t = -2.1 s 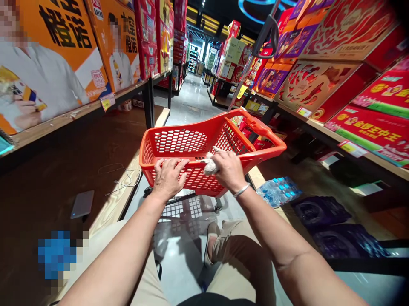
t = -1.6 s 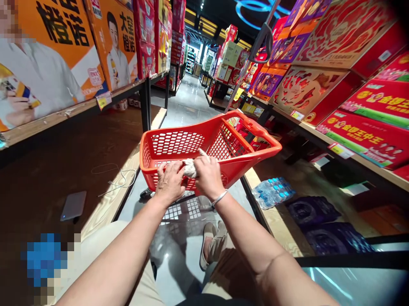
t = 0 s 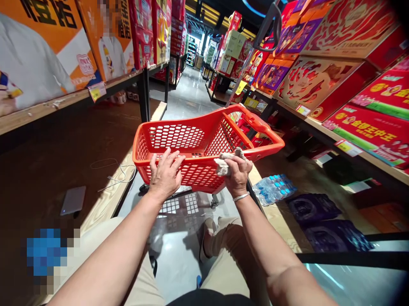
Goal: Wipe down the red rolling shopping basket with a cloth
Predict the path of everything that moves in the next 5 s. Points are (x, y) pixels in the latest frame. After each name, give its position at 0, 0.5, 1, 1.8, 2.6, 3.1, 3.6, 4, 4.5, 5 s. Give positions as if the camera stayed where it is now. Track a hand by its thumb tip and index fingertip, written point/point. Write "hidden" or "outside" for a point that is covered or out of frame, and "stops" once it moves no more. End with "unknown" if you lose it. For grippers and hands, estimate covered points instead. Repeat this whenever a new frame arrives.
red rolling shopping basket: (199, 150) (196, 148) (195, 148) (194, 152) (196, 150) (198, 142) (198, 142) (197, 141) (200, 137) (197, 136)
white cleaning cloth: (228, 163) (222, 155) (256, 149) (250, 152) (212, 161) (231, 152) (216, 162) (214, 164) (202, 156) (232, 138)
left hand: (178, 170)/(185, 157) (201, 168)/(203, 150) (204, 171)/(208, 155) (202, 173)/(207, 158) (201, 170)/(207, 157) (197, 159)/(199, 147) (193, 154)/(197, 143) (193, 154)/(197, 142) (187, 153)/(196, 140) (187, 151)/(195, 139)
right hand: (222, 167)/(220, 162) (226, 164)/(218, 154) (262, 154)/(258, 145) (249, 157)/(249, 142) (211, 174)/(206, 168) (225, 160)/(222, 154) (216, 165)/(213, 163) (214, 169)/(212, 168) (198, 163)/(195, 160) (229, 143)/(225, 133)

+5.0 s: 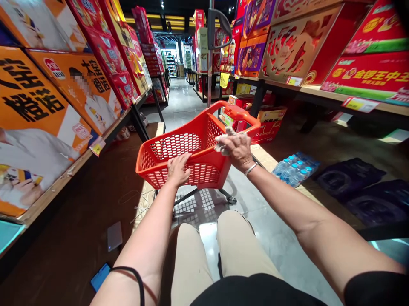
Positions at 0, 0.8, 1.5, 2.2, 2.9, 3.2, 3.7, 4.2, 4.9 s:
red rolling shopping basket: (193, 150) (200, 152) (197, 152) (195, 150) (192, 152) (191, 153) (185, 158) (177, 161) (178, 159)
white cleaning cloth: (226, 142) (237, 129) (241, 140) (214, 179) (224, 158) (233, 139) (226, 144) (230, 136) (242, 133)
left hand: (188, 168)/(192, 154) (206, 164)/(202, 147) (206, 164)/(205, 150) (198, 165)/(201, 148) (198, 165)/(203, 150) (198, 166)/(203, 151) (196, 169)/(199, 154) (195, 168)/(194, 156) (211, 165)/(206, 151)
right hand: (224, 148)/(217, 140) (238, 137)/(234, 128) (240, 148)/(238, 141) (217, 184)/(213, 184) (229, 160)/(225, 159) (236, 146)/(229, 138) (228, 142)/(226, 138) (230, 136)/(230, 131) (243, 131)/(236, 128)

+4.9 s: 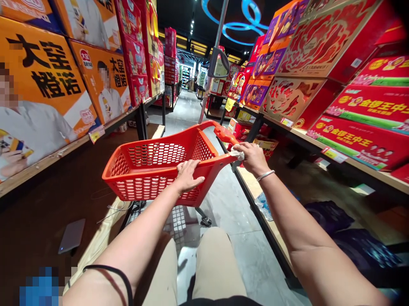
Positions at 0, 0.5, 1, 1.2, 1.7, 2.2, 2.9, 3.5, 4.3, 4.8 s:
red rolling shopping basket: (173, 165) (180, 166) (182, 165) (180, 166) (177, 167) (178, 167) (183, 167) (190, 163) (195, 163) (191, 162)
white cleaning cloth: (237, 155) (244, 157) (216, 174) (236, 163) (237, 169) (246, 145) (237, 166) (235, 152) (239, 141) (220, 150)
left hand: (203, 178)/(201, 163) (206, 178)/(206, 166) (204, 177)/(206, 161) (202, 176)/(204, 164) (198, 176)/(198, 167) (199, 174)/(199, 168) (210, 178)/(217, 165) (216, 176)/(206, 171) (212, 177)/(203, 171) (218, 181)/(210, 174)
right hand: (238, 153)/(233, 149) (247, 158)/(239, 153) (222, 168)/(215, 162) (233, 164)/(230, 156) (236, 171)/(232, 164) (237, 147)/(241, 143) (234, 168)/(230, 165) (233, 154)/(231, 151) (232, 148)/(232, 145) unknown

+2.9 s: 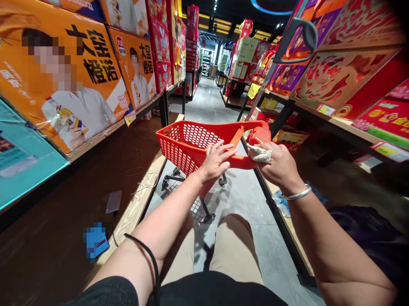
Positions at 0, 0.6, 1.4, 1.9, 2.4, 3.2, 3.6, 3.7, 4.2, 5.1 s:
red rolling shopping basket: (203, 151) (210, 147) (215, 148) (212, 147) (208, 145) (218, 146) (223, 153) stops
white cleaning cloth: (259, 154) (258, 140) (263, 129) (241, 137) (221, 144) (237, 161) (268, 159) (271, 157) (272, 154) (253, 144)
left hand: (228, 164)/(237, 152) (236, 162)/(225, 157) (232, 162)/(223, 157) (238, 167)/(230, 160) (239, 171)/(230, 159) (229, 155)/(228, 157) (224, 149)/(220, 160) (225, 150)/(218, 161) (240, 167)/(236, 162) (226, 165)/(229, 156)
right hand: (255, 156)/(251, 152) (255, 142)/(253, 139) (255, 136)/(254, 132) unknown

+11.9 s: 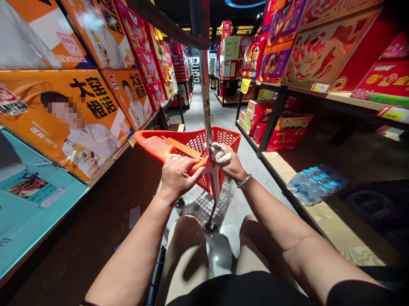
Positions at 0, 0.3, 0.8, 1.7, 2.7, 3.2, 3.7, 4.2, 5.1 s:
red rolling shopping basket: (197, 157) (196, 157) (212, 160) (207, 168) (209, 178) (206, 175) (201, 172) stops
white cleaning cloth: (221, 155) (220, 147) (218, 152) (216, 163) (222, 153) (229, 176) (208, 172) (212, 170) (211, 201)
left hand: (204, 167)/(197, 164) (199, 165)/(194, 161) (179, 156)/(180, 153) (184, 156)/(158, 141) (181, 159)/(181, 148) (181, 160)/(182, 152) stops
right hand: (215, 158)/(210, 146) (214, 153)/(211, 149) (214, 154)/(210, 150) (212, 173)/(211, 171) (218, 164)/(214, 165) (230, 189)/(231, 186) (206, 178)/(206, 175) (211, 176)/(210, 177) (221, 211)/(214, 210)

